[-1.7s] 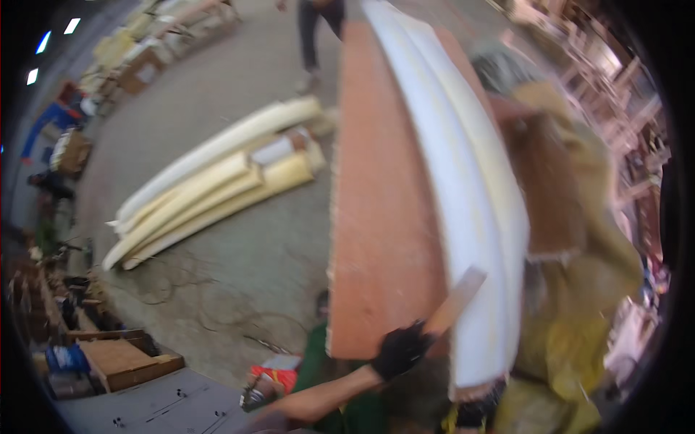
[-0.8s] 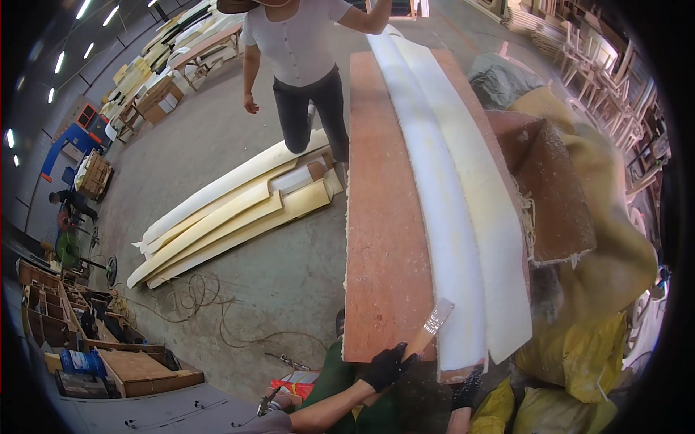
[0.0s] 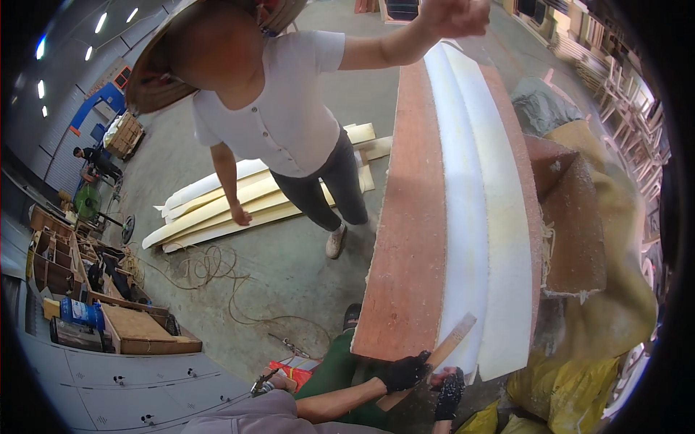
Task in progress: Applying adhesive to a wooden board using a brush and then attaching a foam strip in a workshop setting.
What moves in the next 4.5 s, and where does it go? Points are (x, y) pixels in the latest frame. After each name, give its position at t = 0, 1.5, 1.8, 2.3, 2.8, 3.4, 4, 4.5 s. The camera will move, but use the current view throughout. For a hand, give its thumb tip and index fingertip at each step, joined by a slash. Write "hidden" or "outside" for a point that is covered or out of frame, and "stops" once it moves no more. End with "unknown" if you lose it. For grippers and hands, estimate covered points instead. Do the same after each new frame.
flat wooden stick: (432, 361) (462, 397) (465, 407) (463, 401) (474, 395) (429, 411) (393, 398) (391, 402)
long wooden board covered with white foam: (469, 195) (499, 266) stops
left hand: (432, 367)/(429, 358) (372, 377)/(373, 381) (377, 381)/(378, 385) (389, 385)/(388, 393) (404, 394)/(404, 394) (394, 426)/(395, 410) (392, 405)/(385, 396) (391, 413)/(380, 407)
right hand: (457, 373)/(447, 375) (462, 399)/(466, 400) (469, 401)/(474, 401) (469, 397)/(468, 399) (481, 391)/(481, 388) (537, 379)/(539, 367) unknown

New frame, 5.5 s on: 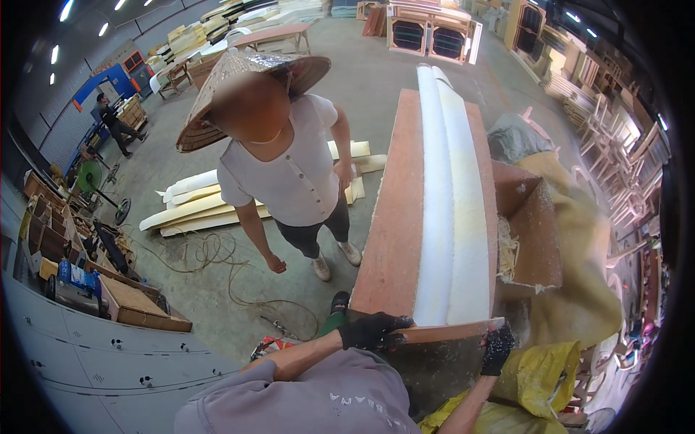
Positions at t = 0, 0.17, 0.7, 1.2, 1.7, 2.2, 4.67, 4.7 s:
flat wooden stick: (437, 333) (435, 333) (436, 335) (427, 335) (392, 321) (414, 329) (462, 349) (461, 351)
left hand: (405, 337)/(415, 325) (405, 338)/(414, 326) (404, 337)/(413, 324) (401, 340)/(408, 327) (383, 325)/(378, 323) (403, 339)/(405, 332) (301, 339)/(295, 339) (300, 338)/(296, 339)
right hand: (494, 327)/(496, 324) (492, 327)/(494, 324) (494, 329)/(497, 321) (490, 327)/(488, 326) (557, 305)/(549, 300) (418, 333)/(409, 335) (445, 346)/(445, 352) (444, 347)/(443, 352)

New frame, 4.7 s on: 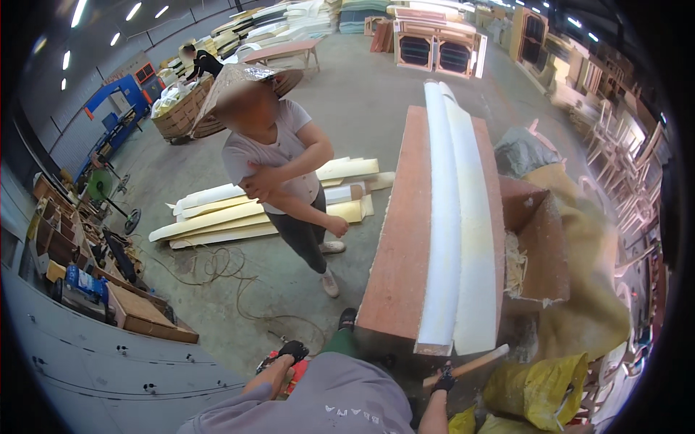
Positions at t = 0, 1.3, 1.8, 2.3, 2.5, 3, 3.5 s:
flat wooden stick: (467, 367) (452, 354) (454, 357) (456, 348) (468, 340) (447, 337) (429, 342)
long wooden board covered with white foam: (451, 217) (451, 217) (451, 217) (435, 245) (429, 246) (425, 245) (435, 241)
left hand: (307, 352)/(302, 352) (301, 358)/(302, 359) (379, 330)/(381, 334) (398, 351)/(397, 351) (396, 348)/(397, 347) (393, 356)/(393, 348) (388, 351)/(390, 344)
right hand: (450, 363)/(449, 368) (436, 351)/(437, 356) (434, 353)/(435, 352) (446, 360)/(439, 365) (464, 354)/(460, 359) (450, 348)/(450, 349) (439, 352)/(442, 348)

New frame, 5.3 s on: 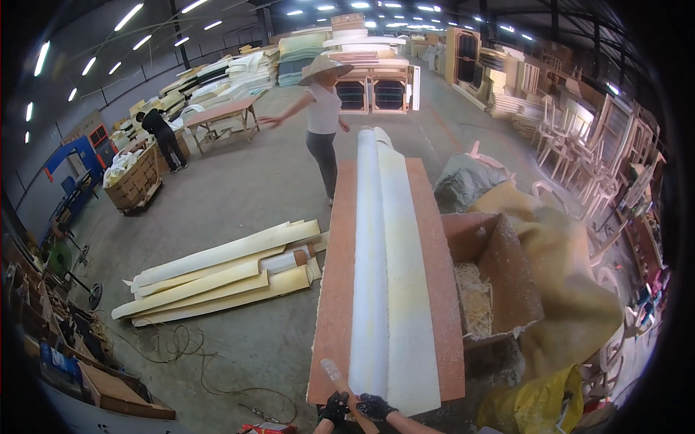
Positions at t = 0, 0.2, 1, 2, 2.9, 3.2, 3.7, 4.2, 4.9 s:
flat wooden stick: (350, 399) (338, 392) (317, 396) (313, 391) (316, 385) (317, 383) (319, 381) (307, 389) (314, 382)
long wooden board covered with white foam: (376, 260) (376, 260) (379, 263) (378, 262) (378, 266) (379, 267) (387, 266) (377, 268) (399, 278)
left hand: (347, 391)/(351, 392) (347, 385)/(349, 387) (322, 403)/(312, 394) (317, 399)/(309, 400) (311, 395)/(310, 393) (311, 394)/(310, 390) (312, 392)/(310, 387) (313, 402)/(301, 389) (319, 407)/(313, 391)
right hand: (361, 403)/(364, 398) (437, 340)/(425, 349) (374, 422)/(369, 424) (380, 362)/(374, 360) (385, 411)/(379, 408) (378, 412)/(377, 409) (379, 410)/(378, 405) (375, 412)/(386, 406) (450, 398)/(449, 388)

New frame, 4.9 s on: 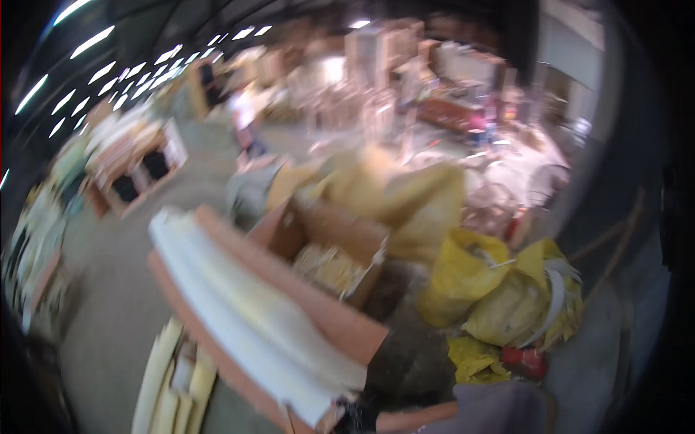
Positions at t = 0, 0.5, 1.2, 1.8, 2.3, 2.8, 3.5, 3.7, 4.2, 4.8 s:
flat wooden stick: outside (275, 427) (313, 433) (305, 421) (285, 408) (260, 414) (303, 421) (296, 412) (265, 417) (227, 408)
long wooden board covered with white foam: (239, 317) (239, 331) (251, 340) (241, 342) (233, 333) (256, 341) (243, 358) (240, 352) (248, 353) (220, 336)
left hand: outside outside outside outside/(300, 429) (282, 420)/(269, 415) (274, 422)/(267, 421) outside/(292, 432) (292, 428)/(279, 421) (271, 430)/(263, 427) (236, 418)/(234, 419)
right hand: (376, 347)/(367, 343) (349, 389)/(335, 393) (356, 385)/(337, 390) (362, 387)/(345, 389) (340, 403)/(338, 399) (356, 380)/(340, 383) (340, 391)/(325, 385) (344, 393)/(328, 390) (347, 390)/(332, 391) (323, 417)/(319, 411)

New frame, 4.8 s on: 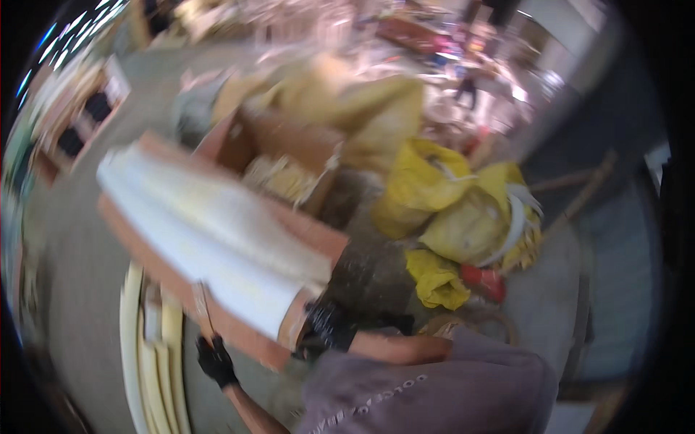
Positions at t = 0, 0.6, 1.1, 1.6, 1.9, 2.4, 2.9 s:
flat wooden stick: (206, 325) (198, 364) (299, 336) (272, 339) (261, 352) (216, 341) (229, 322)
long wooden board covered with white foam: (190, 239) (201, 248) (221, 256) (219, 248) (205, 242) (223, 252) (235, 256)
left hand: (217, 336)/(215, 338) (223, 359)/(216, 359) (306, 353)/(292, 346) (288, 366)/(276, 362) (277, 370)/(273, 373) (247, 347)/(234, 343) (252, 326)/(236, 324)
right hand: (308, 321)/(302, 314) (304, 313)/(297, 316) (337, 286)/(319, 288) (326, 309)/(324, 300) (314, 317)/(315, 313) (331, 285)/(314, 291) (338, 287)/(318, 292)

